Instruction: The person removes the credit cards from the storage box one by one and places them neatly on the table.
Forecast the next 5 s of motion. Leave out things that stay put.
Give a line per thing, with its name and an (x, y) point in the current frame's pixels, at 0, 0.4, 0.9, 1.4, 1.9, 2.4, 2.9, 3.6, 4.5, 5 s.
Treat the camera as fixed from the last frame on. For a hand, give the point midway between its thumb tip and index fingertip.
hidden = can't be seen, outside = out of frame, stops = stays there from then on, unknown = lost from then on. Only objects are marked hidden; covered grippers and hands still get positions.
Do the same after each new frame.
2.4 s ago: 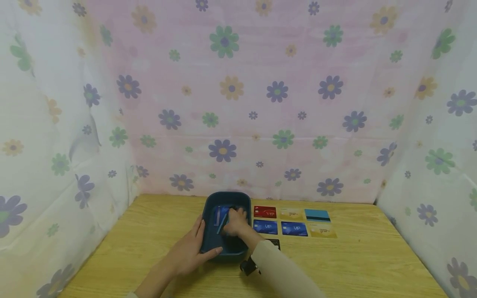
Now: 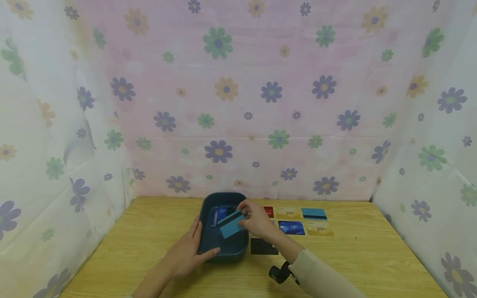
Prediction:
light blue card with black stripe: (232, 224) (238, 224) (246, 224) (249, 224) (260, 225) (275, 230) (287, 237) (296, 244) stops
right hand: (233, 218) (240, 218) (248, 218) (250, 220) (261, 222) (275, 226) (286, 233) (294, 241) (292, 244) (288, 241)

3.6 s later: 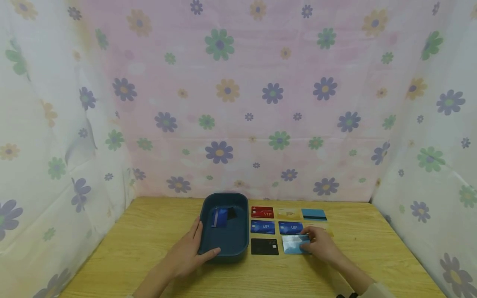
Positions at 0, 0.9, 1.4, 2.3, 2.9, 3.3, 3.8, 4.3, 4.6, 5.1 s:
right hand: (295, 242) (292, 244) (288, 242) (243, 226) (222, 221) (217, 219) (218, 217) (217, 218) (217, 217) (217, 221)

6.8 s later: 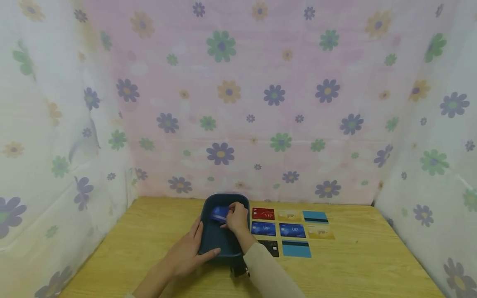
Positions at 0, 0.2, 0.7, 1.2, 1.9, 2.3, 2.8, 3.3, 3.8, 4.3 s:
dark blue card with pale stripe: (221, 214) (223, 210) (220, 210) (227, 206) (239, 212) (247, 214) (259, 215) (277, 217) (298, 226) (323, 239)
right hand: (224, 209) (223, 207) (221, 206) (229, 202) (241, 208) (249, 209) (261, 211) (279, 213) (300, 222) (325, 234)

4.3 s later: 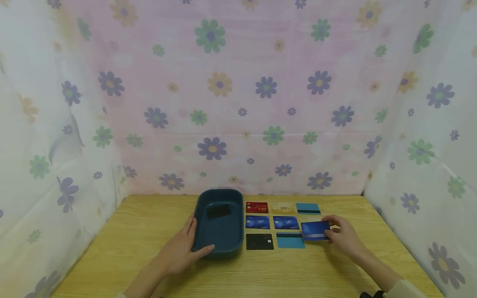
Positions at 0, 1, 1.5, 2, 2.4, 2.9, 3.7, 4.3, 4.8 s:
dark blue card with pale stripe: (316, 231) (319, 239) stops
right hand: (318, 226) (319, 234) (317, 235) (318, 236) (316, 236) (314, 237) (291, 219) (262, 218) (241, 217)

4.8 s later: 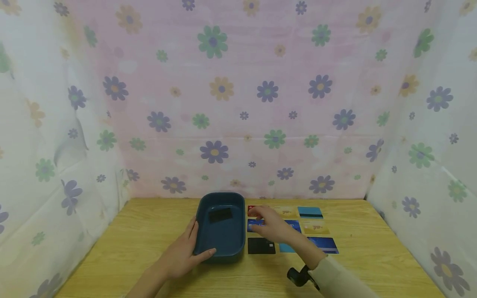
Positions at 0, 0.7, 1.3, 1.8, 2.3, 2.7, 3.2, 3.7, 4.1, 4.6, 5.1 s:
right hand: (243, 220) (219, 225) (216, 215) (218, 213) (217, 216) (217, 217) (218, 216) (217, 219) (215, 219) (217, 215) (218, 214)

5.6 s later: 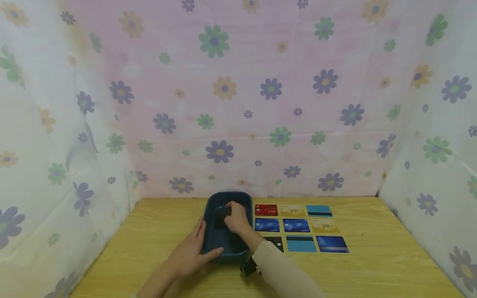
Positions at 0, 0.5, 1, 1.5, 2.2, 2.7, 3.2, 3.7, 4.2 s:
black card: (222, 216) (228, 212) (237, 216) (249, 218) (264, 221) (274, 232) (277, 245) (274, 257) (272, 263)
right hand: (223, 211) (226, 208) (235, 212) (247, 214) (262, 218) (273, 229) (277, 243) (274, 254) (268, 259)

